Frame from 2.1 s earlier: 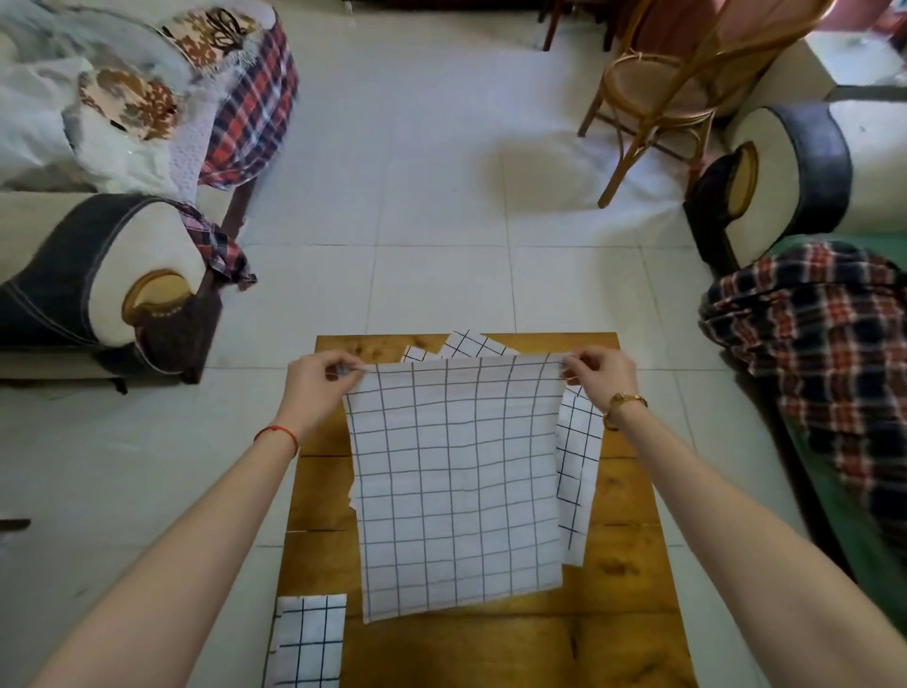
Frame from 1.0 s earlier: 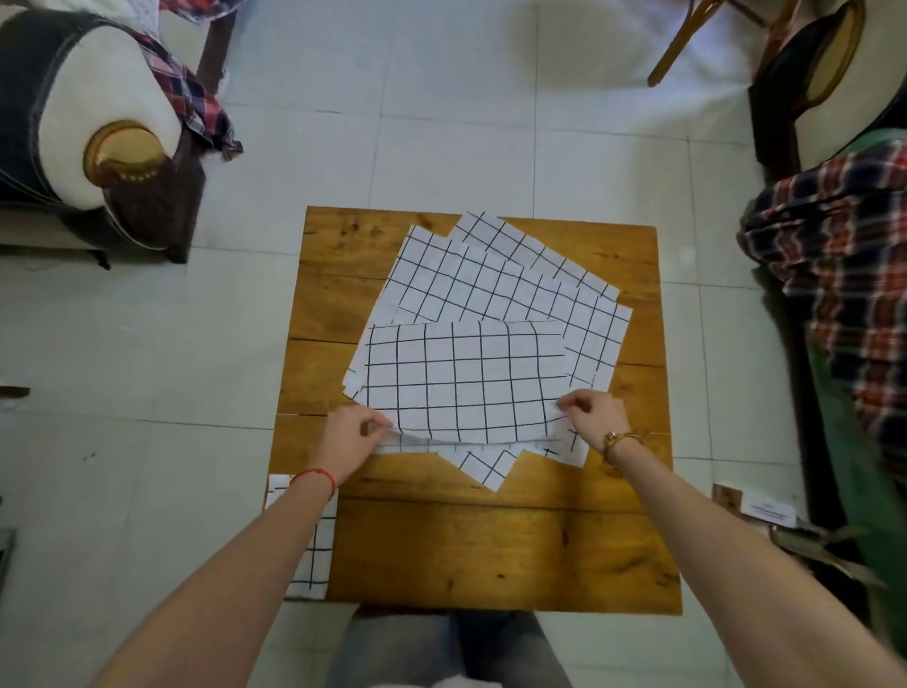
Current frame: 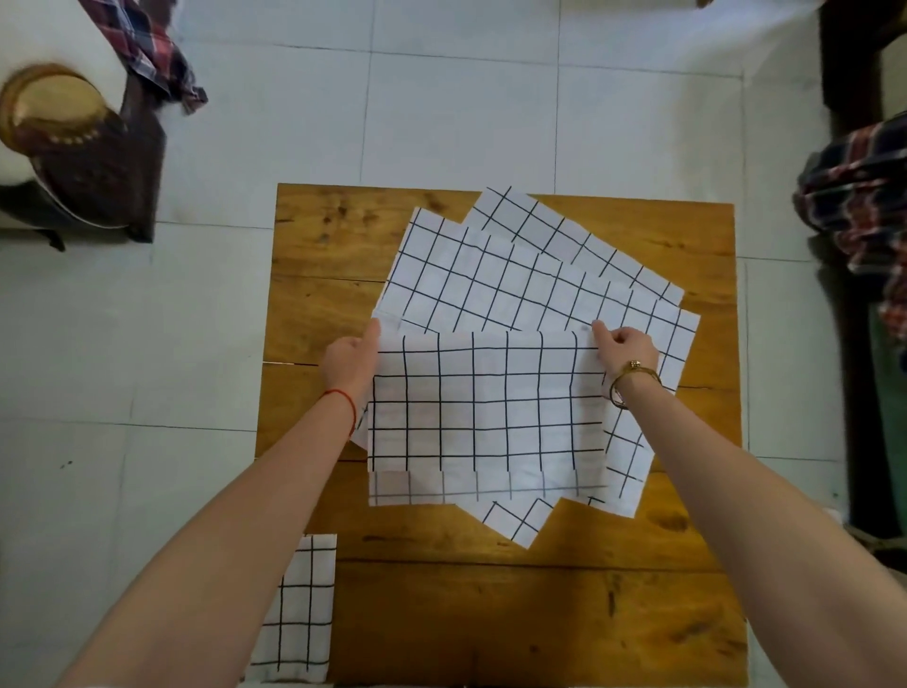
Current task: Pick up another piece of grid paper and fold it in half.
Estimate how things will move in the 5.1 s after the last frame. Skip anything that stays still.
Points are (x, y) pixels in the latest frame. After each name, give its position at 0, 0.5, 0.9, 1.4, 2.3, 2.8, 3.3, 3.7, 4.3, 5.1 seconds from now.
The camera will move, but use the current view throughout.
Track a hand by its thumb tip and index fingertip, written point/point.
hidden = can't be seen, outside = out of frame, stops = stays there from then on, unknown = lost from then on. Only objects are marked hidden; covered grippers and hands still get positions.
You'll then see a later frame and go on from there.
white grid-patterned sheet: (488, 411) (496, 418) (488, 420) (498, 409) (497, 417) (486, 418) (481, 420) (443, 420) (491, 406) (492, 420)
left hand: (376, 320)/(370, 358) (389, 356)/(383, 358) (407, 381)/(401, 342) (404, 394)/(391, 344) (401, 392)/(394, 347) (384, 419)/(364, 415) (385, 414)/(370, 400) (374, 417)/(363, 390) (522, 429)/(503, 381) (443, 400)/(441, 340)
right hand: (598, 322)/(601, 346) (610, 347)/(613, 347) (508, 352)/(503, 324) (419, 383)/(413, 343) (588, 365)/(598, 332) (498, 437)/(493, 393) (489, 443)/(491, 388) (438, 438)/(451, 383) (563, 390)/(548, 426) (514, 384)/(521, 352)

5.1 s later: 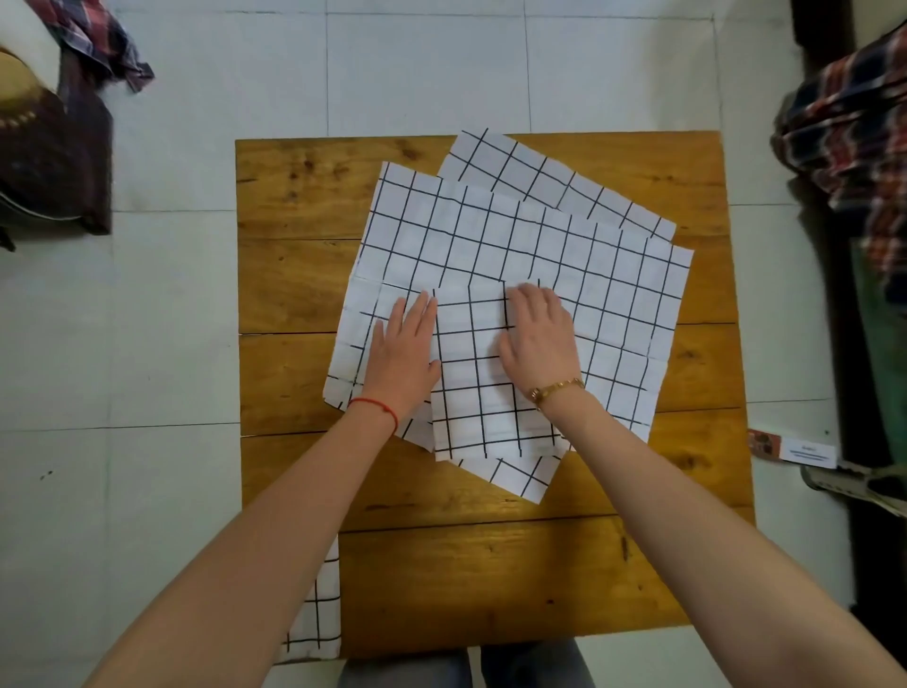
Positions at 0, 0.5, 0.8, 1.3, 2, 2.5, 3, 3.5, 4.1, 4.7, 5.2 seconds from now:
white grid-patterned sheet: (489, 372) (485, 373) (491, 372) (486, 372) (484, 376) (493, 373) (489, 373) (484, 369) (484, 376) (480, 403) (479, 401)
left hand: (436, 357)/(429, 293) (433, 362)/(433, 295) (432, 363)/(434, 295) (430, 357)/(432, 301) (417, 486)/(427, 437) (426, 385)/(419, 365) (440, 366)/(425, 358) (433, 367)/(429, 347) (418, 379)/(417, 366) (411, 384)/(423, 366) (429, 429)/(424, 374)
right hand: (509, 332)/(514, 298) (463, 340)/(458, 297) (530, 329)/(537, 292) (483, 332)/(479, 297) (483, 338)/(474, 299) (573, 328)/(576, 326) (541, 351)/(550, 352) (541, 354)/(546, 360) (540, 363)/(547, 376) (558, 363)/(529, 358) (450, 421)/(441, 375)

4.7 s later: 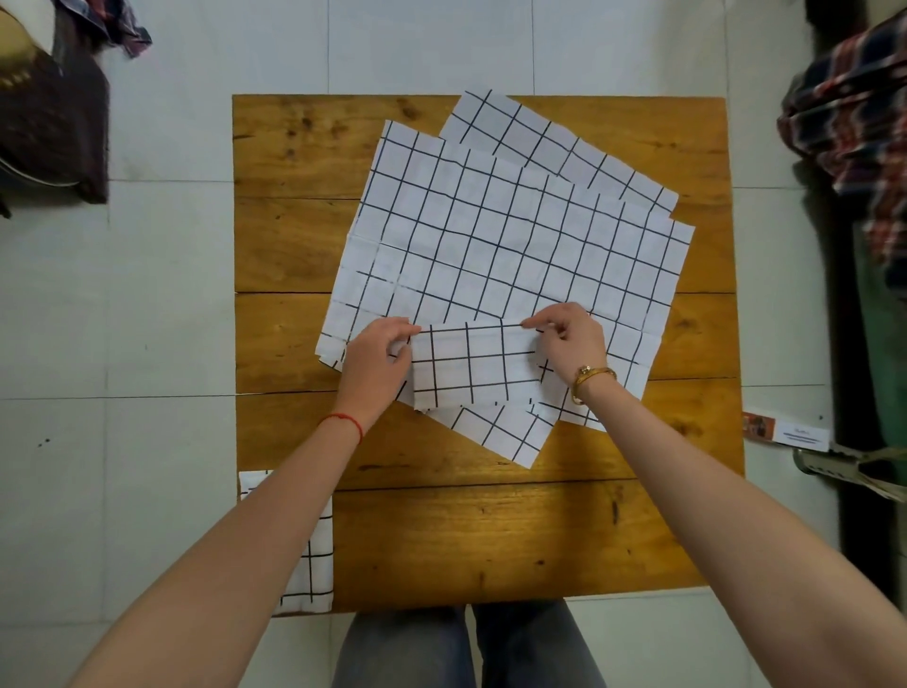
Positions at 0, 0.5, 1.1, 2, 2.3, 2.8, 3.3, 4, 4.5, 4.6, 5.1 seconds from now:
white grid-patterned sheet: (476, 365) (475, 363) (475, 363) (476, 367) (476, 367) (467, 368) (479, 375) (473, 429) (394, 507) (382, 518) (374, 525)
left hand: (407, 344)/(420, 326) (425, 390)/(420, 335) (428, 393)/(419, 335) (431, 440)/(418, 387) (432, 442)/(419, 389) (423, 397)/(405, 399) (426, 394)/(417, 393) (441, 448)/(431, 430) (355, 527)/(334, 492) (342, 539)/(320, 502) (334, 562)/(314, 515)
right hand: (555, 327)/(526, 322) (445, 382)/(438, 337) (519, 361)/(523, 322) (516, 423)/(507, 381) (539, 427)/(537, 390) (480, 326)/(476, 315) (495, 339)/(489, 341) (506, 418)/(506, 411) (435, 506)/(438, 508) (423, 521)/(426, 523) (416, 531)/(418, 530)

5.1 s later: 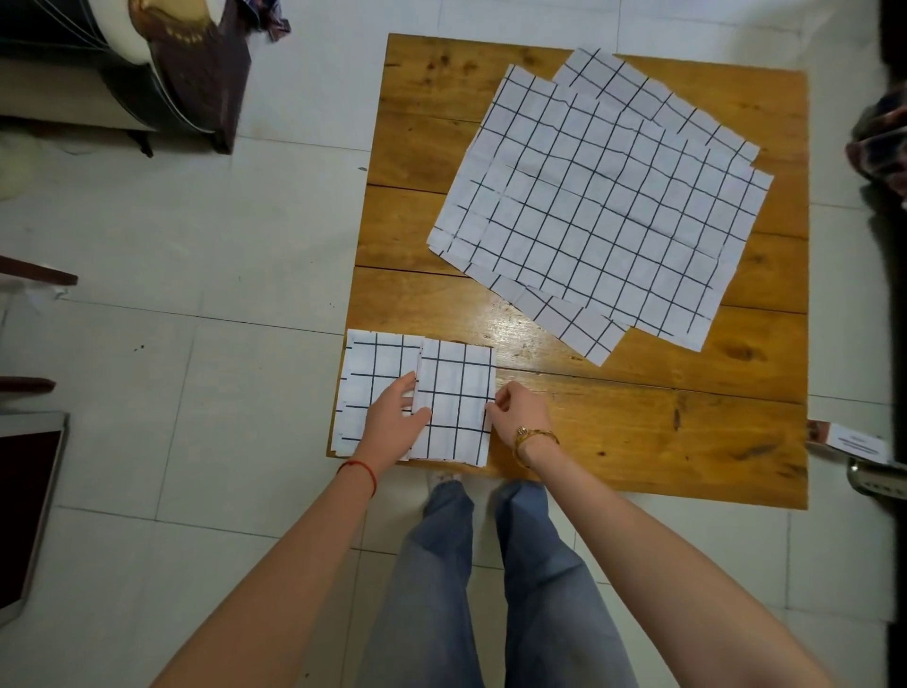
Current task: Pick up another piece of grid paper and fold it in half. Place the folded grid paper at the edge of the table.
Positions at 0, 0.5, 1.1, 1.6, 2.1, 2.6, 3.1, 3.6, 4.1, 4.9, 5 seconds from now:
white grid-patterned sheet: (604, 206) (604, 206) (604, 206) (604, 206) (607, 206) (614, 216) (633, 212) (692, 197) (725, 194) (881, 59) outside
left hand: (426, 405)/(410, 370) (424, 396)/(416, 366) (480, 291)/(476, 262) (472, 245)/(477, 221) (465, 256)/(476, 231) (475, 274)/(485, 249) (521, 242)/(529, 231) (637, 202)/(645, 196) (732, 135)/(724, 130) unknown
right hand: (494, 403)/(496, 402) (532, 385)/(531, 387) (590, 290)/(587, 290) (521, 260)/(520, 246) (529, 266)/(521, 258) (540, 276)/(540, 274) (605, 263)/(614, 253) (638, 253)/(664, 220) outside unknown

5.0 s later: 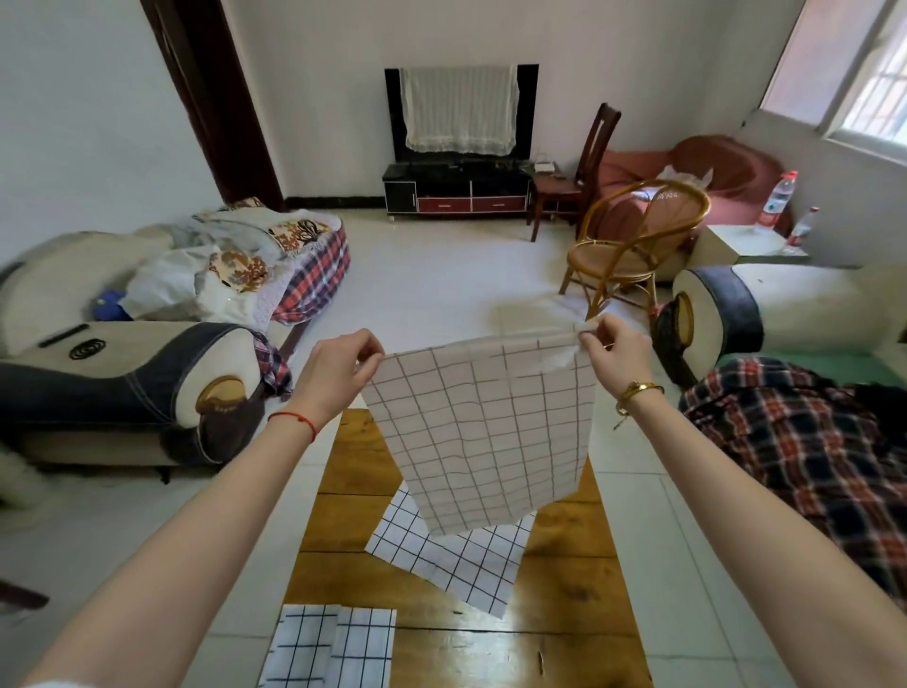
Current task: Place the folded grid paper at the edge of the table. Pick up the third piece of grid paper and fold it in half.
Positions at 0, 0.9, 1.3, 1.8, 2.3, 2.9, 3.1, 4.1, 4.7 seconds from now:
white grid-patterned sheet: (486, 428) (580, 410) (548, 411) (481, 421) (459, 441) (456, 493) (453, 503) (440, 510) (442, 533)
left hand: (379, 358)/(379, 358) (472, 401)/(466, 372) (441, 362)/(436, 366) (395, 358)/(396, 366) (369, 374)/(369, 377) (386, 380)/(387, 385) (388, 390)/(389, 393) (373, 482)/(384, 480) (388, 560)/(390, 556)
right hand: (582, 333)/(582, 337) (589, 319)/(584, 319) (611, 309)/(605, 314) (611, 342)/(608, 345) (583, 358)/(589, 370) (547, 375)/(546, 379) (535, 388)/(533, 394) (523, 471)/(512, 473) (509, 529)/(509, 542)

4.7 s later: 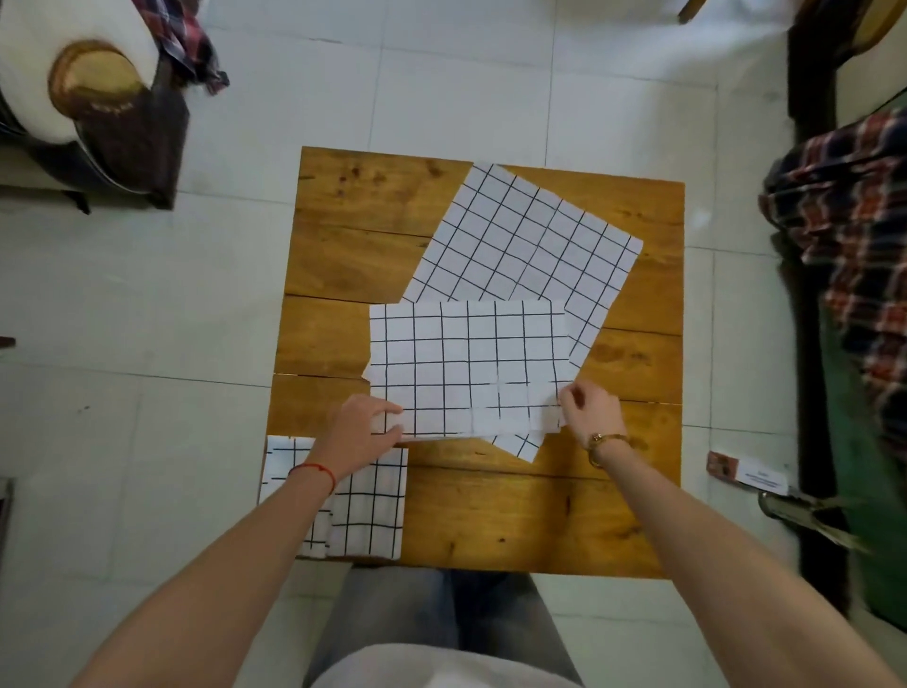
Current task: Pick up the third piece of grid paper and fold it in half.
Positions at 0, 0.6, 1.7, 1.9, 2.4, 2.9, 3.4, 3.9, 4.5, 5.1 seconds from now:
white grid-patterned sheet: (469, 369) (468, 364) (466, 370) (466, 369) (465, 372) (442, 366) (434, 360) (434, 362) (443, 359) (483, 358)
left hand: (401, 424)/(402, 411) (402, 341)/(391, 301) (398, 353)/(386, 308) (383, 348)/(368, 323) (386, 376)/(373, 379) (364, 362)/(342, 344) (370, 350)/(356, 312) (368, 352)/(345, 331) (401, 351)/(396, 351) (512, 385)/(508, 358)
right hand: (569, 391)/(564, 404) (417, 328)/(414, 297) (540, 329)/(548, 304) (510, 352)/(509, 328) (472, 403)/(467, 375) (451, 396)/(447, 362) (443, 396)/(436, 361) (444, 391)/(435, 361) (448, 384)/(439, 354) (523, 341)/(522, 372)

